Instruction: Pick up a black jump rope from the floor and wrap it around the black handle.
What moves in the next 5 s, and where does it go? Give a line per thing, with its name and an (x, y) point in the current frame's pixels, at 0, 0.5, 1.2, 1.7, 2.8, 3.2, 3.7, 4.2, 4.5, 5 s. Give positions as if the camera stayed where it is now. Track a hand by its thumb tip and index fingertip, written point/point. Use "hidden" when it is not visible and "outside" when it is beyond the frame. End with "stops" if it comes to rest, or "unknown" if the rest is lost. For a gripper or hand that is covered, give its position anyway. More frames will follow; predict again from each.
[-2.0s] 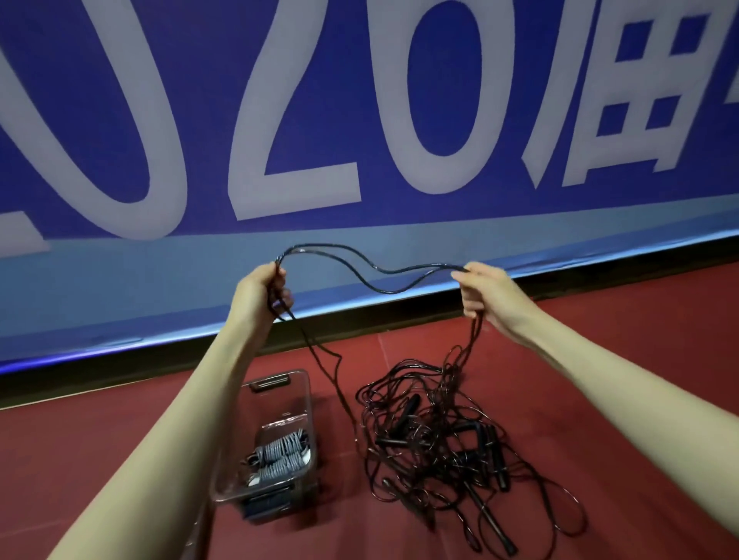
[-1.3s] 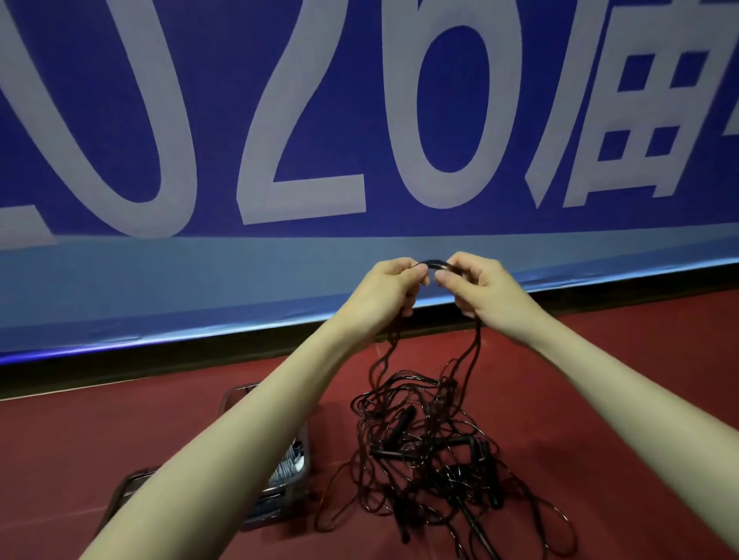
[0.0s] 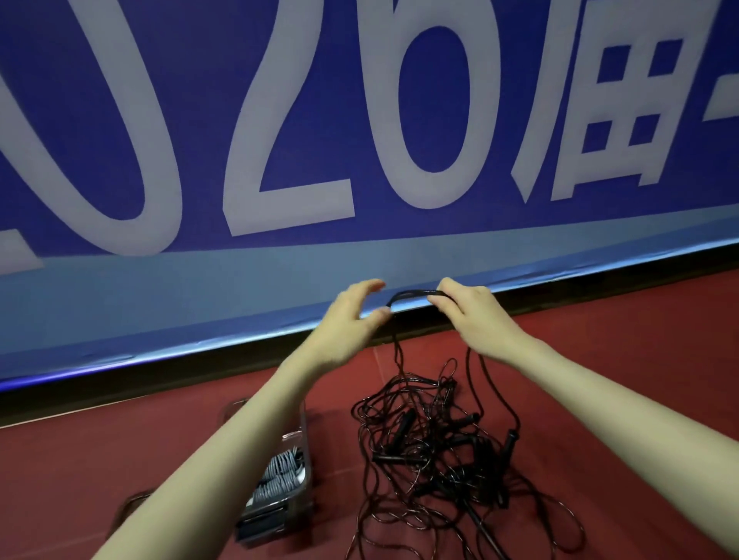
black jump rope: (421, 293) (413, 263) (418, 184) (375, 196) (393, 177) (369, 215) (368, 212) (418, 149) (448, 152) (450, 161)
left hand: (386, 308)/(385, 284) (382, 257)/(390, 267) (238, 104)/(248, 103) (196, 160)/(198, 155) (351, 162)/(353, 146) (347, 183)/(352, 205) (340, 172)/(357, 198) (335, 214)/(337, 237) (368, 236)/(364, 272) (362, 279)/(342, 294)
right hand: (431, 294)/(449, 310) (423, 290)/(433, 300) (466, 223)/(475, 246) (434, 237)/(450, 244) (385, 205)/(409, 210) (363, 240)/(399, 238) (383, 231)/(393, 235) (406, 171)/(414, 188) (425, 163)/(427, 172) (424, 176)/(442, 183)

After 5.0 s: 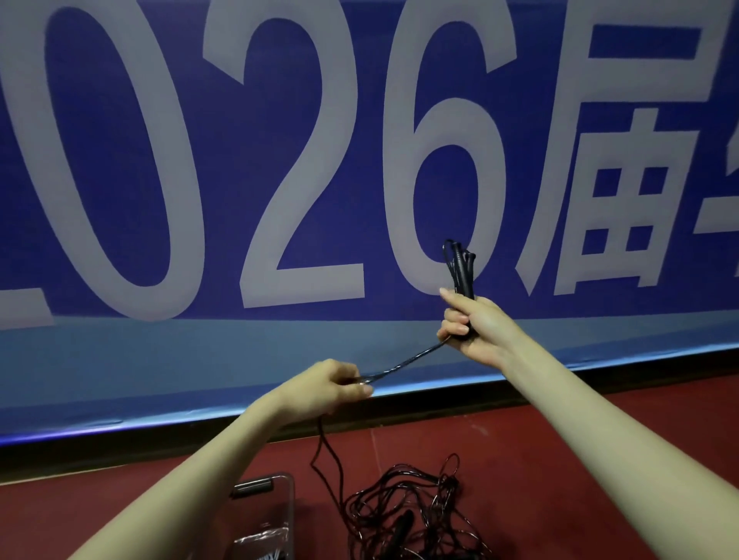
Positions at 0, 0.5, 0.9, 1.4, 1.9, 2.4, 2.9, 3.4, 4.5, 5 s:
black jump rope: (463, 283) (398, 338) (388, 349) (392, 356) (385, 384) (381, 367) (390, 356) (382, 357) (421, 352) (375, 421)
left hand: (373, 388)/(351, 400) (383, 297)/(379, 270) (392, 314)/(355, 338) (385, 316)/(362, 348) (364, 346)/(356, 376) (342, 327)/(335, 368) (357, 326)/(334, 363) (357, 342)/(354, 364) (447, 430)/(420, 452) (377, 379)/(366, 384)
right hand: (438, 292)/(455, 300) (393, 359)/(407, 357) (387, 381)/(378, 362) (406, 373)/(401, 363) (399, 394)/(386, 379) (400, 373)/(401, 377) (415, 349)/(427, 358) (410, 337)/(429, 354) (437, 338)/(454, 354) (398, 405)/(411, 409)

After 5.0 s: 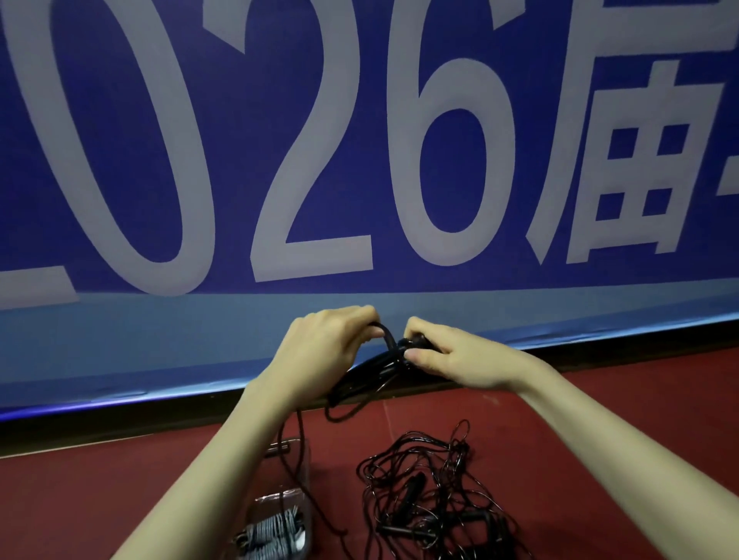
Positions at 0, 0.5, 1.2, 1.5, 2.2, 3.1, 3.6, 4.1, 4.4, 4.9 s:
black jump rope: (381, 366) (358, 376) (402, 285) (413, 294) (411, 305) (427, 322) (400, 376) (408, 307) (418, 293) (427, 309)
left hand: (381, 324)/(372, 333) (372, 325)/(369, 340) (410, 311)/(415, 330) (411, 327)/(405, 333) (423, 346)/(414, 354) (422, 318)/(415, 322) (412, 350)/(399, 361) (404, 312)/(403, 318) (415, 303)/(429, 324) (420, 322)/(410, 329)
right hand: (403, 352)/(416, 356) (388, 360)/(405, 364) (426, 283)/(428, 296) (434, 294)/(437, 304) (432, 300)/(442, 312) (432, 318)/(446, 325) (417, 345)/(435, 352) (434, 292)/(443, 305) (446, 287)/(452, 297) (444, 297)/(460, 313)

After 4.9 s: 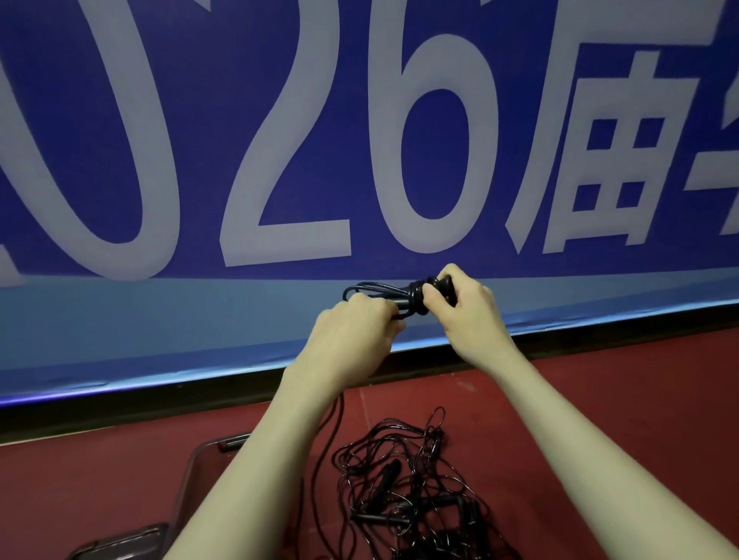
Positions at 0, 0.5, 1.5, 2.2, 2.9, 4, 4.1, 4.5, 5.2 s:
black jump rope: (406, 298) (401, 345) (403, 296) (462, 245) (426, 315) (410, 302) (409, 292) (408, 266) (388, 277)
left hand: (398, 311)/(388, 318) (394, 344)/(379, 341) (392, 301)/(382, 319) (435, 295)/(428, 306) (406, 283)/(393, 290) (388, 313)/(407, 318) (398, 299)/(407, 301) (398, 284)/(408, 285) (369, 301)/(377, 315)
right hand: (425, 285)/(441, 302) (407, 322)/(439, 332) (432, 276)/(438, 292) (492, 252)/(495, 262) (443, 285)/(467, 301) (436, 274)/(452, 297) (438, 269)/(446, 287) (441, 257)/(443, 272) (415, 262)/(428, 282)

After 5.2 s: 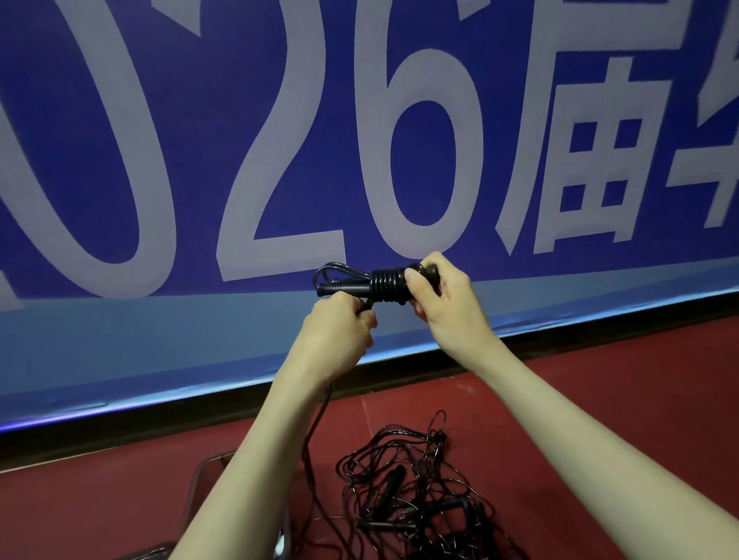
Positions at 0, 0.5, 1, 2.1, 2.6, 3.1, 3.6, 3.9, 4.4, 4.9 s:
black jump rope: (381, 285) (380, 290) (419, 326) (401, 335) (394, 343) (394, 347) (381, 359) (378, 361) (382, 363) (394, 364)
left hand: (365, 309)/(373, 323) (363, 306)/(356, 317) (413, 344)/(393, 333) (404, 349)/(398, 330) (400, 353)/(392, 339) (379, 356)/(387, 341) (367, 345)/(369, 352) (370, 338)/(354, 349) (369, 341)/(357, 352) (381, 343)/(362, 355)
right hand: (406, 270)/(419, 289) (399, 280)/(414, 290) (429, 302)/(456, 308) (412, 332)/(415, 336) (403, 344)/(421, 356) (404, 345)/(412, 354) (382, 370)/(373, 335) (384, 368)/(376, 350) (387, 354)/(396, 347) (410, 330)/(418, 360)

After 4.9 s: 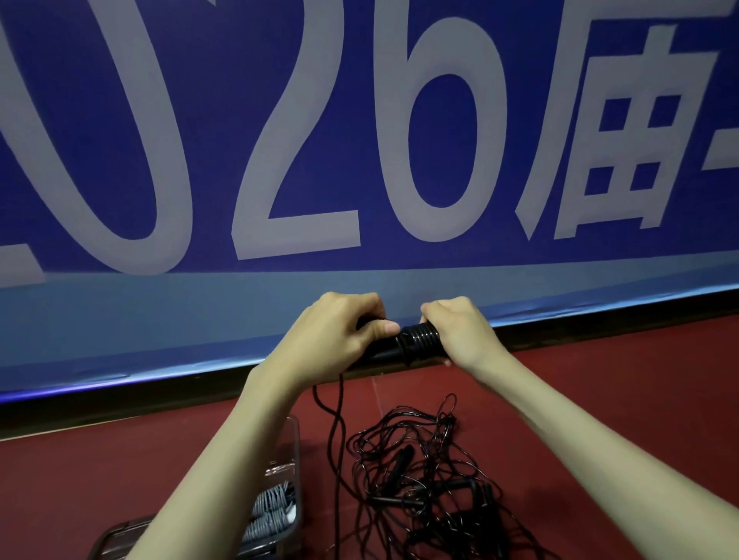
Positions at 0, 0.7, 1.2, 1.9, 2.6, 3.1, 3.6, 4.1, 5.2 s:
black jump rope: (409, 343) (391, 341) (410, 290) (471, 293) (429, 326) (435, 312) (466, 257) (496, 255) (437, 316)
left hand: (396, 321)/(377, 332) (386, 298)/(381, 316) (413, 281)/(409, 320) (472, 317)/(453, 328) (424, 304)/(419, 337) (426, 299)/(413, 312) (434, 278)/(446, 305) (453, 283)/(439, 295) (423, 308)/(415, 305)
right hand: (426, 310)/(433, 340) (411, 289)/(424, 320) (445, 255)/(437, 280) (512, 260)/(509, 291) (439, 274)/(447, 312) (452, 253)/(452, 295) (502, 250)/(503, 263) (536, 265)/(535, 274) (462, 269)/(485, 297)

